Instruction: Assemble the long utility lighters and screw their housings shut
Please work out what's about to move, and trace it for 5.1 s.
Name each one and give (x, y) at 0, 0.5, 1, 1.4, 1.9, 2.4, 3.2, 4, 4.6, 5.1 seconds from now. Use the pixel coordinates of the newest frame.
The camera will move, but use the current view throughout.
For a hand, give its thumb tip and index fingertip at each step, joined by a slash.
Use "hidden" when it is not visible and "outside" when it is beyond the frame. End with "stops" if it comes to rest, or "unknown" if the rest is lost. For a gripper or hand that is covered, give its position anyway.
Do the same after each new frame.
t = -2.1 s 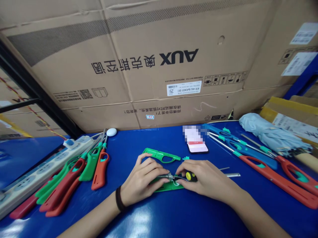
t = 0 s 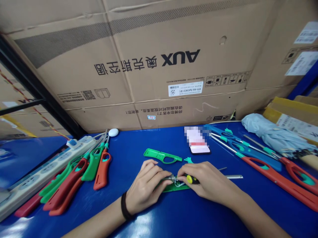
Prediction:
clear lighter fuel tank: (168, 178) (165, 180) (163, 186) (161, 188) (161, 188) (163, 188) (159, 188) stops
left hand: (169, 181)/(172, 176) (168, 183)/(171, 177) (167, 189)/(169, 183) (166, 190)/(168, 186) (167, 196)/(172, 194) (166, 193)/(174, 190) (160, 189)/(162, 185) (161, 188)/(159, 187) (163, 201)/(166, 187) (155, 193)/(165, 182)
right hand: (183, 179)/(179, 183) (180, 183)/(177, 183) (181, 191)/(176, 183) (181, 191)/(176, 184) (181, 190)/(176, 183) (182, 190)/(176, 184) stops

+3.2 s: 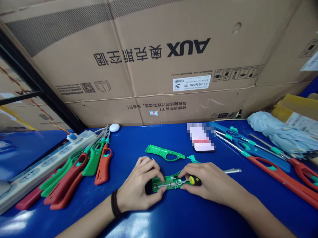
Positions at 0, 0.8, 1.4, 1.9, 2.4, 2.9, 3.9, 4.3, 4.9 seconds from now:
yellow and black screwdriver: (195, 180) (195, 180) (195, 180) (195, 179) (197, 178) (196, 177) (200, 176) (202, 179) (213, 175)
green lighter body with metal nozzle: (174, 182) (174, 182) (174, 181) (175, 181) (178, 179) (180, 179) (181, 177) (181, 177) (186, 178)
clear lighter fuel tank: (162, 186) (162, 185) (163, 184) (163, 184) (167, 181) hidden hidden hidden hidden
left hand: (163, 186)/(164, 183) (164, 186)/(162, 185) (166, 199)/(169, 185) (157, 190)/(168, 180) (159, 185)/(164, 183) (174, 189)/(178, 183) (175, 187)/(179, 181) (172, 184)/(176, 181) (178, 184)/(186, 182)
right hand: (185, 187)/(180, 181) (185, 186)/(179, 180) (186, 185)/(180, 179) (186, 185)/(180, 179) (188, 183)/(184, 178) (187, 185)/(184, 179) (192, 184)/(189, 181) (191, 182)/(187, 185) (205, 189)/(205, 181)

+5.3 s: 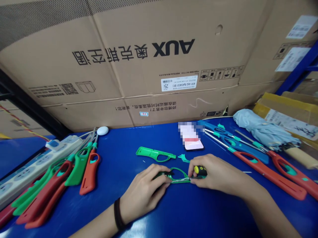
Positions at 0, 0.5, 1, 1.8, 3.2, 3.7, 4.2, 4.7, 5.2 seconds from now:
yellow and black screwdriver: (200, 171) (193, 176) (199, 169) (205, 167) (204, 177) (189, 173) (186, 177) stops
green lighter body with metal nozzle: (174, 177) (173, 178) (171, 176) (172, 174) (170, 172) (168, 173) (167, 172) stops
left hand: (166, 184)/(171, 185) (167, 187)/(171, 184) (164, 185)/(170, 181) (161, 183)/(173, 177) (160, 181)/(172, 177) (158, 180)/(170, 177) (158, 178)/(166, 176) stops
right hand: (194, 180)/(192, 180) (188, 182)/(184, 184) (191, 176)/(188, 175) (194, 171)/(193, 172) (200, 175)/(186, 174) (184, 172)/(176, 173) (179, 175)/(174, 176) (176, 175)/(172, 177) (176, 175)/(170, 177)

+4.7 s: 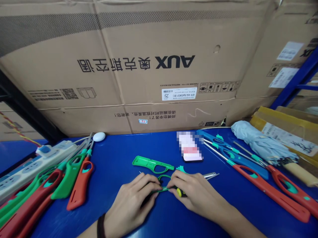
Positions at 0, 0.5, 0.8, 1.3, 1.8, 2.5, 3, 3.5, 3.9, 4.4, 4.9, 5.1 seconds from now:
yellow and black screwdriver: (181, 192) (182, 192) (184, 197) (183, 200) (182, 200) (199, 179) (197, 178) (200, 189) stops
green lighter body with metal nozzle: (163, 185) (163, 186) (164, 192) (165, 194) (160, 195) (162, 200) (162, 200) (159, 203) (161, 202) (161, 198) stops
green lighter housing cover: (153, 165) (153, 165) (153, 165) (153, 165) (153, 165) (149, 151) (156, 178) (157, 192) (158, 196) (159, 192) stops
clear lighter fuel tank: hidden hidden hidden hidden (144, 198) (143, 205) (143, 205) hidden hidden hidden hidden hidden
left hand: (156, 192)/(163, 191) (156, 195)/(162, 192) (157, 202)/(163, 201) (157, 202)/(165, 198) (139, 169)/(147, 162) (137, 161)/(136, 163) (141, 178)/(142, 181) (145, 211)/(147, 192) (147, 216)/(146, 196) (149, 210)/(149, 192) (152, 210)/(152, 188) (151, 211)/(152, 189)
right hand: (175, 190)/(170, 191) (175, 189)/(168, 191) (173, 196)/(171, 198) (174, 197)/(170, 200) (174, 198)/(171, 201) (185, 171)/(177, 160) (182, 176)/(177, 169) (185, 193)/(182, 190) (185, 197)/(182, 195) (184, 198)/(182, 192) (188, 195)/(185, 193) (189, 196)/(186, 195)

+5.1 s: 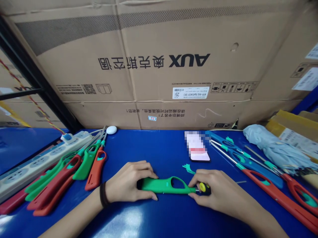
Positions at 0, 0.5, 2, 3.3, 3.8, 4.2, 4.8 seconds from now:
yellow and black screwdriver: (205, 188) (204, 188) (199, 186) (187, 205) (200, 194) (199, 200) (200, 191)
green lighter body with metal nozzle: (169, 190) (169, 188) (169, 186) (172, 195) (173, 192) (171, 193) (175, 195)
green lighter housing cover: (167, 186) (167, 185) (167, 183) (170, 193) (170, 189) (169, 190) (172, 191)
left hand: (157, 201)/(159, 181) (156, 200)/(157, 180) (160, 191)/(160, 179) (171, 201)/(169, 196) (168, 201)/(167, 178) (168, 204)/(165, 186) (150, 167)/(150, 170)
right hand: (194, 193)/(191, 191) (192, 192)/(191, 192) (186, 191)/(185, 185) (179, 200)/(179, 203) (182, 212)/(182, 185) (181, 199)/(181, 195) (183, 187)/(180, 186)

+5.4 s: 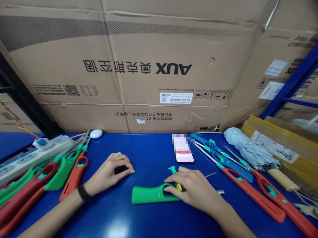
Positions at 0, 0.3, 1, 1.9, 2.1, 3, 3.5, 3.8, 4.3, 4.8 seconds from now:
yellow and black screwdriver: (181, 187) (179, 190) (180, 193) (180, 194) (180, 193) (180, 194) (180, 194) (180, 194) (180, 194) (194, 176)
green lighter body with metal nozzle: (161, 197) (159, 198) (163, 190) stops
small silver screw: hidden hidden hidden hidden hidden (133, 179) (139, 176) (146, 186) hidden hidden
left hand: (134, 171)/(133, 172) (134, 168)/(133, 169) (141, 184)/(143, 187) (131, 203)/(133, 191) (132, 198)/(131, 190) (134, 178)/(132, 180) (138, 175)/(141, 176) (144, 186)/(148, 188) (141, 197)/(149, 190) (143, 202)/(149, 180)
right hand: (166, 190)/(165, 185) (165, 216)/(165, 188) (165, 208)/(172, 196) (168, 199)/(173, 196) (169, 199)/(174, 197) (168, 198)/(172, 196) (169, 198)/(172, 197) (169, 197)/(172, 196) (169, 197)/(173, 196) (173, 171)/(179, 180)

